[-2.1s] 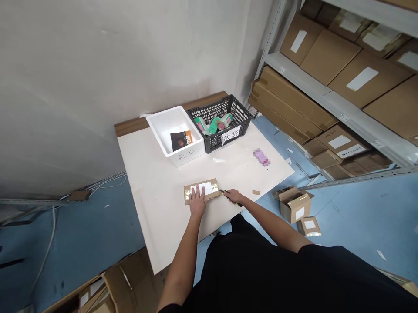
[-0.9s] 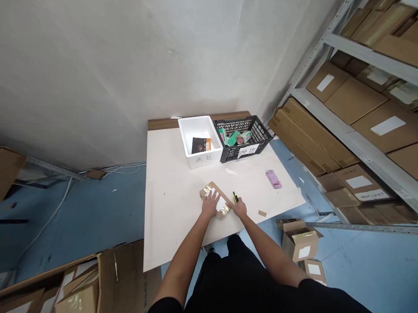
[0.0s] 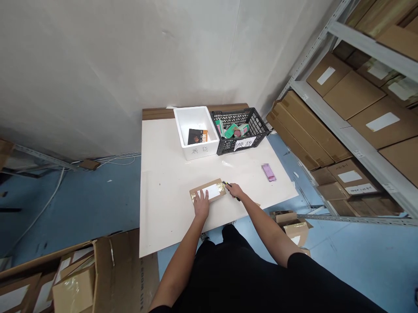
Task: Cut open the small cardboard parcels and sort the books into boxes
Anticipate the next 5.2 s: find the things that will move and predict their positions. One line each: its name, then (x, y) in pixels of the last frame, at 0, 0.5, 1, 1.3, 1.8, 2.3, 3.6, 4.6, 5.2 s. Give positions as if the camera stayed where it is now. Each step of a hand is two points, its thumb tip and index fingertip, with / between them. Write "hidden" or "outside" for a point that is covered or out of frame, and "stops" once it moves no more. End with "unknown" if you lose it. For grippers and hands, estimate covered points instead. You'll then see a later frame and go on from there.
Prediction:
small cardboard parcel with white label: (208, 191) (207, 192) (209, 193) (212, 193) (214, 192) (215, 196) (204, 198) (206, 197) (216, 196)
black and yellow utility knife: (232, 190) (234, 195) (243, 192) (241, 184) stops
purple book: hidden hidden hidden hidden hidden (208, 195) (208, 195) (205, 195) (216, 192)
translucent white wrapping sheet: hidden hidden hidden hidden hidden hidden (203, 196) (203, 196) (214, 193)
left hand: (209, 201)/(207, 191) (209, 201)/(207, 191) (207, 197)/(203, 184) (213, 195)/(202, 188) (215, 193)/(204, 192) (209, 194)/(209, 198) (206, 216)/(206, 213) (203, 219)/(203, 218) (205, 219)/(206, 210)
right hand: (224, 185)/(228, 191) (227, 192)/(232, 197) (243, 186)/(243, 190) (239, 179)/(240, 177) (220, 188)/(224, 182) (219, 188)/(224, 179) (209, 179)/(210, 175) (199, 193)/(204, 177) (210, 197)/(213, 178)

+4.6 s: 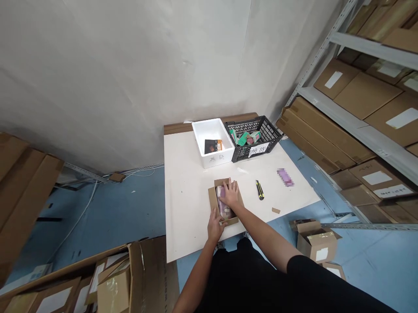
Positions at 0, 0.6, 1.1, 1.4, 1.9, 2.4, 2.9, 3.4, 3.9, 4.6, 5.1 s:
small cardboard parcel with white label: (225, 202) (234, 201) (239, 202) (226, 197) (196, 200) (189, 203) stops
purple book: (223, 201) (234, 197) (238, 200) (226, 196) (225, 191) (242, 194) stops
translucent white wrapping sheet: (223, 200) (234, 196) (238, 198) (225, 195) (225, 189) (241, 194) (240, 192) (238, 196) (235, 197) (231, 199) (238, 196)
left hand: (224, 223)/(224, 222) (226, 223)/(227, 214) (231, 221)/(231, 219) (223, 219)/(224, 215) (191, 221)/(191, 222) (191, 224)/(193, 214) (230, 203)/(235, 197) (231, 207)/(228, 203) (219, 209)/(221, 209) (221, 204)/(217, 204) (238, 202)/(235, 201)
right hand: (219, 198)/(223, 182) (229, 201)/(231, 183) (235, 206)/(239, 189) (227, 203)/(222, 187) (235, 190)/(232, 178) (242, 204)/(243, 195) (239, 207)/(239, 195) (242, 219)/(233, 208) (253, 209)/(247, 197) (254, 213)/(244, 202) (255, 212)/(244, 203)

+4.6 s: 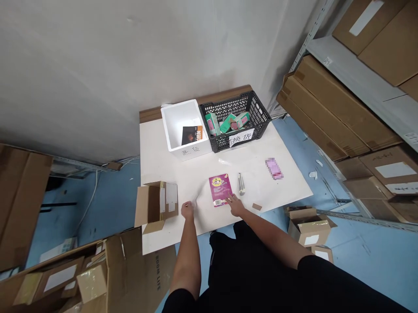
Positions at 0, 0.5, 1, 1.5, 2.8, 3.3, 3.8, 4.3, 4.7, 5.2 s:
purple book: (221, 190) (221, 188) (223, 189) (223, 190) (214, 149) (202, 132) (209, 146) (197, 136) (200, 140) (199, 144)
translucent white wrapping sheet: (212, 193) (221, 192) stops
left hand: (198, 201)/(195, 200) (216, 198)/(214, 197) (221, 197)/(219, 194) (224, 199)/(219, 194) (203, 178)/(193, 156) (216, 162)/(197, 137) (198, 170)/(187, 148) (220, 167)/(203, 141) (198, 176)/(184, 146) (193, 176)/(177, 154)

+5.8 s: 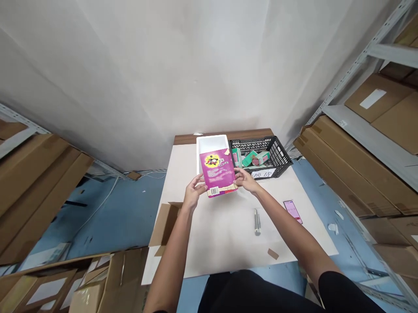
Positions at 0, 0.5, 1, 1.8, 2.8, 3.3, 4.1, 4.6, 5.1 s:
small cardboard parcel with white label: (167, 226) (167, 226) (167, 226) (167, 226) (189, 228) (231, 226) outside outside hidden
purple book: (218, 172) (211, 163) stops
translucent white wrapping sheet: (238, 228) (238, 228) (233, 227) (221, 203) (180, 235) (231, 220) outside hidden hidden
left hand: (208, 186)/(202, 174) (197, 169)/(192, 162) (212, 252)/(213, 237) (227, 236)/(228, 221) (181, 255)/(186, 243) (225, 250)/(228, 250) outside (346, 293)/(357, 287) (222, 253)/(224, 238)
right hand: (233, 182)/(232, 171) (223, 167)/(225, 158) (246, 250)/(240, 237) (224, 223)/(221, 218) (164, 251)/(169, 251) (240, 264)/(235, 248) outside outside/(368, 302) (244, 248)/(239, 235)

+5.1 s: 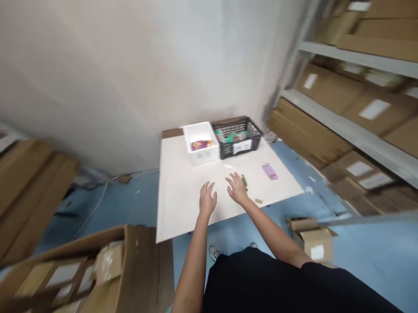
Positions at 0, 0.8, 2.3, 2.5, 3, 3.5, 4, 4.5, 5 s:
black and yellow utility knife: (244, 183) (244, 183) (244, 183) (244, 183) (244, 183) (244, 183) (242, 179) (242, 186) (217, 177)
small taped cardboard parcel with white label: (109, 263) (105, 274) (156, 218) (188, 205) (214, 193) (213, 182) (213, 183) (216, 186) (217, 186)
left hand: (214, 192)/(214, 183) outside (151, 235)/(140, 216) (185, 214)/(174, 202) (210, 191)/(205, 188) (214, 194)/(211, 186) (212, 191)/(208, 175) (217, 193)/(210, 179) (219, 192)/(211, 179)
right hand: (229, 187)/(224, 179) (114, 271)/(91, 278) (165, 222)/(149, 207) (194, 214)/(189, 195) (217, 195)/(220, 186) (220, 196)/(217, 184) (235, 182)/(235, 173) (241, 186)/(243, 185) (219, 177)/(216, 171)

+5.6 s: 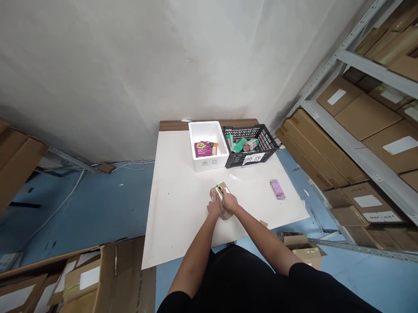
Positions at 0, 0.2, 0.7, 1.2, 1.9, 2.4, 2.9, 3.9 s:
black and yellow utility knife: (221, 194) (222, 194) (225, 192) (224, 193) (239, 214) (244, 203) (243, 196) (245, 201)
left hand: (228, 212)/(218, 193) (228, 212)/(218, 192) (225, 212)/(218, 192) (225, 213)/(218, 192) (226, 212)/(218, 191) (233, 211)/(222, 197) (233, 210)/(229, 199) (233, 210)/(231, 199)
right hand: (223, 199)/(221, 191) (224, 200)/(222, 192) (227, 198)/(225, 190) (226, 199)/(222, 191) (241, 225)/(234, 213) (242, 206)/(248, 199) (246, 192)/(246, 195) (246, 198)/(250, 203)

